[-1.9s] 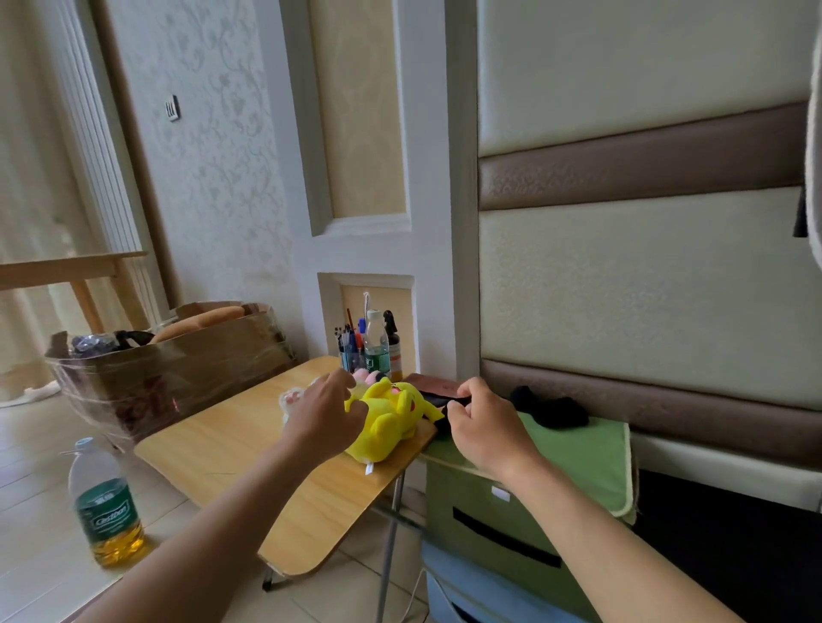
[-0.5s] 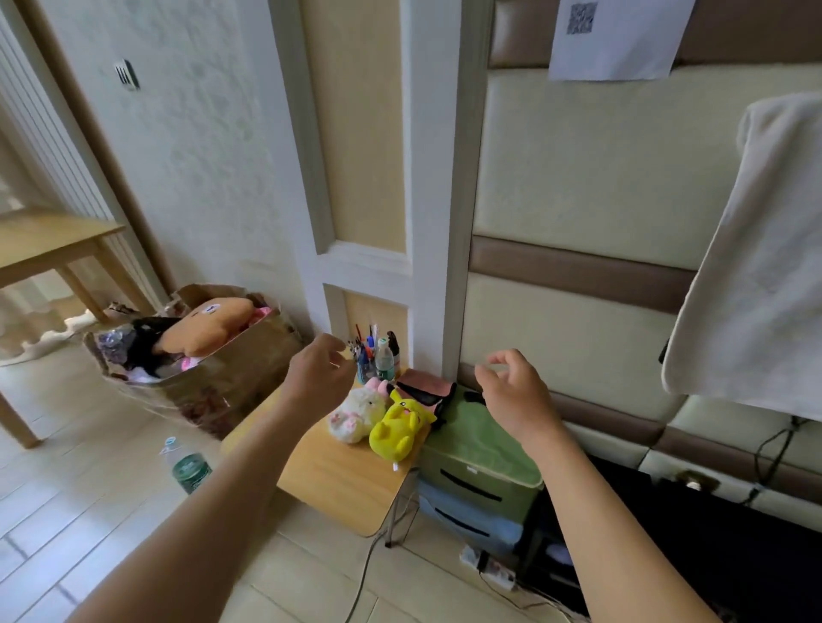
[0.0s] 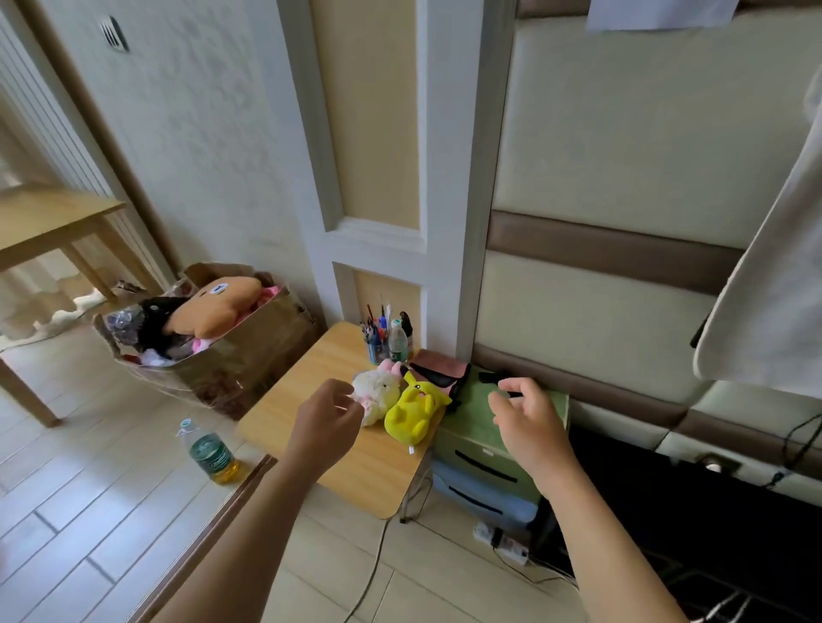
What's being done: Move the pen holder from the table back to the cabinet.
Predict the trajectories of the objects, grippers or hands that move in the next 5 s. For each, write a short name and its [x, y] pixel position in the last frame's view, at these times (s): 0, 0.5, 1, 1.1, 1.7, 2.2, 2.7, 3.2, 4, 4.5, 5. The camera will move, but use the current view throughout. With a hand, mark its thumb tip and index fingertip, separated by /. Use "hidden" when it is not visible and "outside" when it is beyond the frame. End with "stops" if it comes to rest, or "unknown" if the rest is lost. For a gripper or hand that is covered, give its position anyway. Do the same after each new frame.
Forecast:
blue pen holder with pens: [376, 344] [376, 344] [376, 344] [376, 344] [376, 344] [376, 340] [361, 326] [369, 278] [708, 473] outside outside
left hand: [354, 399]/[353, 388] [379, 378]/[377, 368] [380, 359]/[375, 349] [374, 356]/[369, 347] [342, 340]/[340, 332] [364, 338]/[365, 334] [351, 329]/[355, 317] [362, 276]/[371, 272] [700, 452]/[733, 460] outside outside
right hand: [492, 391]/[494, 382] [496, 354]/[495, 349] [471, 352]/[469, 348] [458, 351]/[456, 347] [368, 339]/[374, 335] [376, 348]/[376, 348] [362, 330]/[363, 331] [374, 286]/[373, 289] [733, 492]/[767, 461] outside outside

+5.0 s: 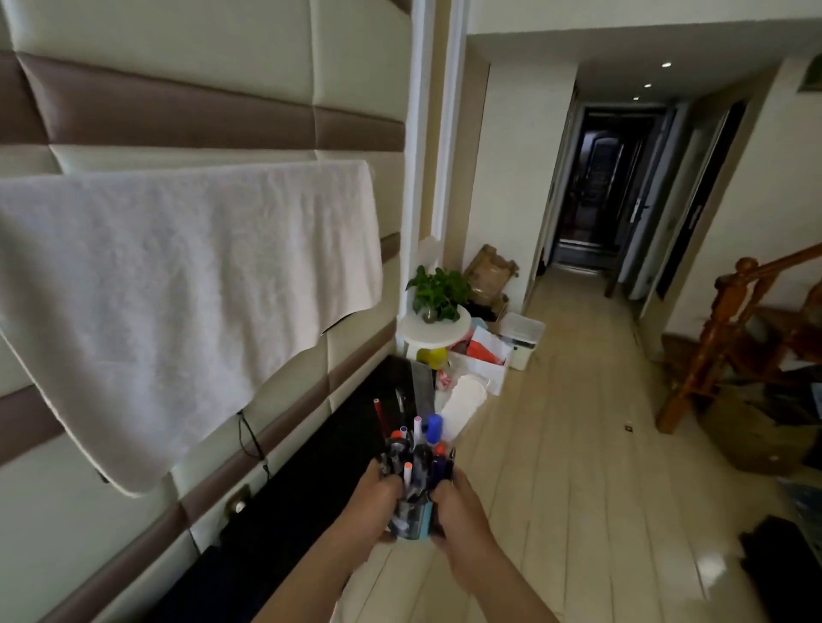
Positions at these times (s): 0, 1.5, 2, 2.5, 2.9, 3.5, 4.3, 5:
blue pen holder with pens: [414, 492] [452, 340] [418, 341] [398, 372] stops
left hand: [410, 487]/[411, 465] [451, 344]/[448, 339] [419, 346]/[413, 340] [400, 377]/[395, 369] [396, 378]/[392, 371] [395, 381]/[392, 377] [402, 330]/[386, 331] [383, 260]/[373, 258]
right hand: [433, 491]/[422, 460] [459, 332]/[452, 327] [416, 336]/[412, 335] [401, 372]/[396, 367] [399, 376]/[392, 372] [401, 377]/[395, 367] [419, 323]/[415, 321] [401, 245]/[392, 241]

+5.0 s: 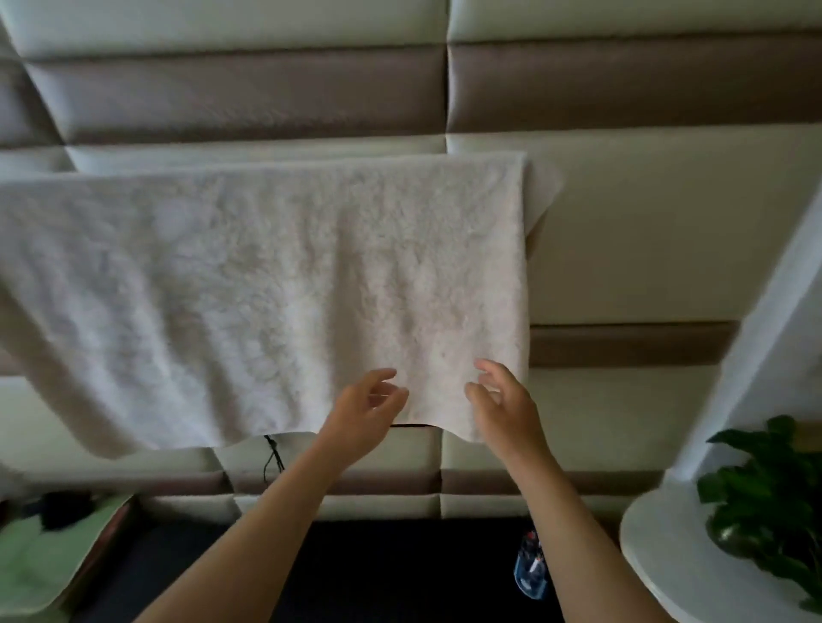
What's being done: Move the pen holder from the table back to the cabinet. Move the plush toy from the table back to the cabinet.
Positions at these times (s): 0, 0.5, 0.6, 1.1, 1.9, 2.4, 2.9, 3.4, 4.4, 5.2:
yellow Pikachu plush toy: hidden outside outside outside outside outside outside outside outside [332, 610]
left hand: [402, 389]/[399, 373] outside outside outside outside outside outside outside outside [321, 609]/[300, 581]
right hand: [470, 381]/[471, 357] [69, 404]/[89, 367] outside outside outside outside outside outside outside outside

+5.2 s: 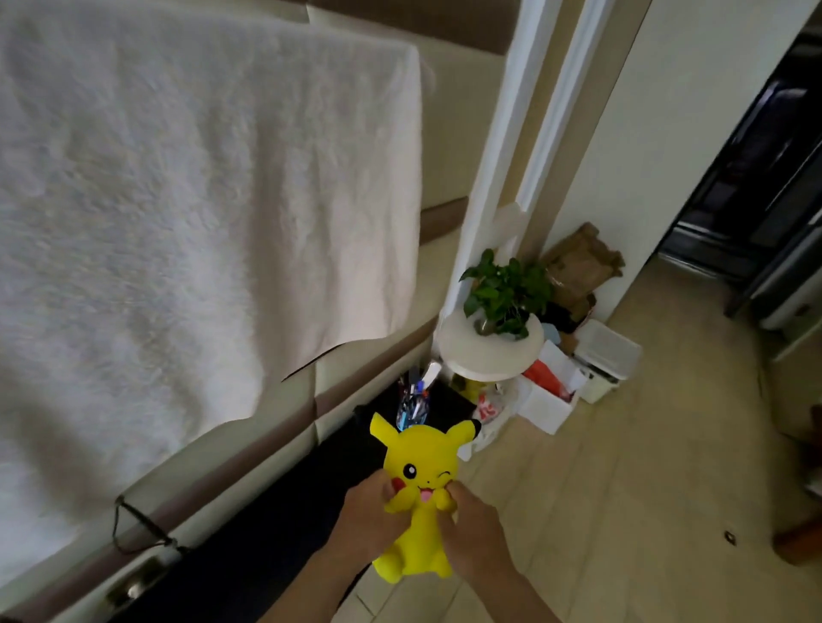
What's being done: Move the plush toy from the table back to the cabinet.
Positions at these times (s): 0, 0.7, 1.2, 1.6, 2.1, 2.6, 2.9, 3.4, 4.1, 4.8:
yellow Pikachu plush toy: [419, 495] [388, 423] [363, 417] [356, 416] [358, 415] [354, 408] stops
left hand: [415, 501]/[385, 503] [383, 435]/[380, 438] [357, 429]/[356, 429] [350, 429]/[348, 427] [365, 435]/[346, 423] [361, 429]/[335, 418] [362, 429]/[333, 420] [363, 430]/[338, 420] [362, 429]/[337, 421] [363, 443]/[333, 435]
right hand: [435, 498]/[434, 497] [396, 428]/[393, 427] [368, 422]/[367, 413] [363, 420]/[362, 412] [369, 423]/[378, 408] stops

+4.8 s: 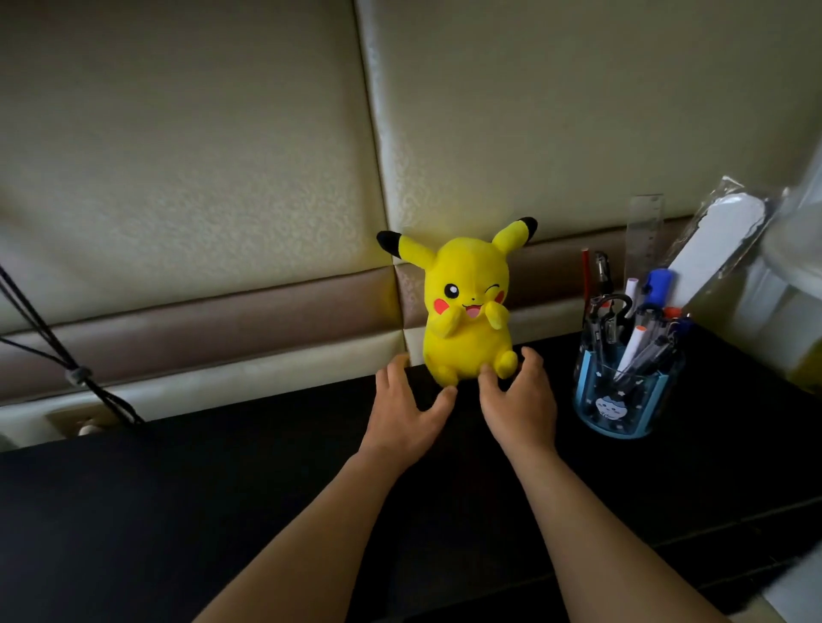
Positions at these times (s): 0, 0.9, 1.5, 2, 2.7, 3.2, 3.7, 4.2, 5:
left hand: [456, 387]/[404, 349] [166, 257]/[163, 245] unknown
right hand: [486, 363]/[525, 343] [253, 220]/[287, 206] unknown

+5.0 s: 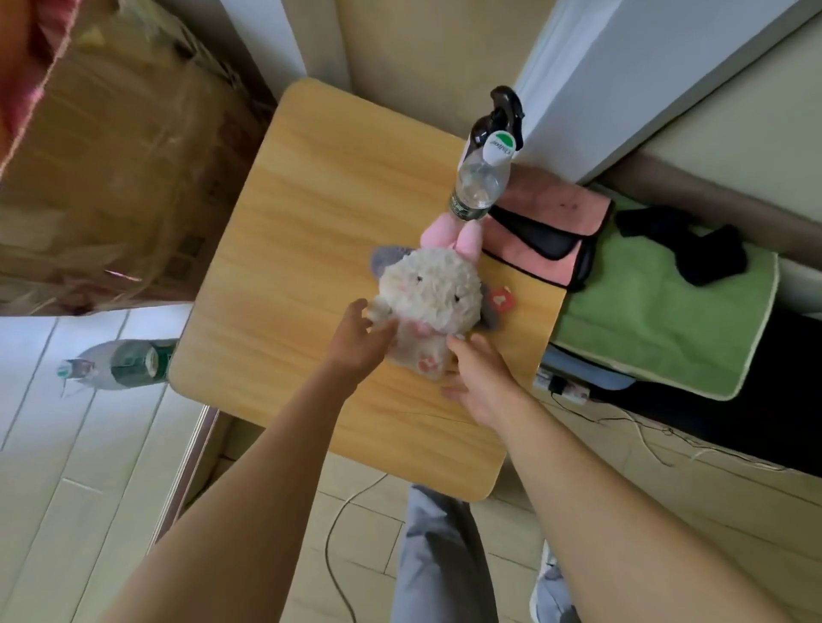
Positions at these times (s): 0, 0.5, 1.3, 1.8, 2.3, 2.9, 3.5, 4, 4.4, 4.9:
white plush sheep with pink bow: [428, 304] [458, 325] outside outside outside outside outside outside outside outside
left hand: [397, 319]/[368, 301] [448, 342]/[429, 334] outside unknown
right hand: [444, 333]/[446, 336] [473, 350]/[491, 358] outside outside outside outside outside outside outside outside

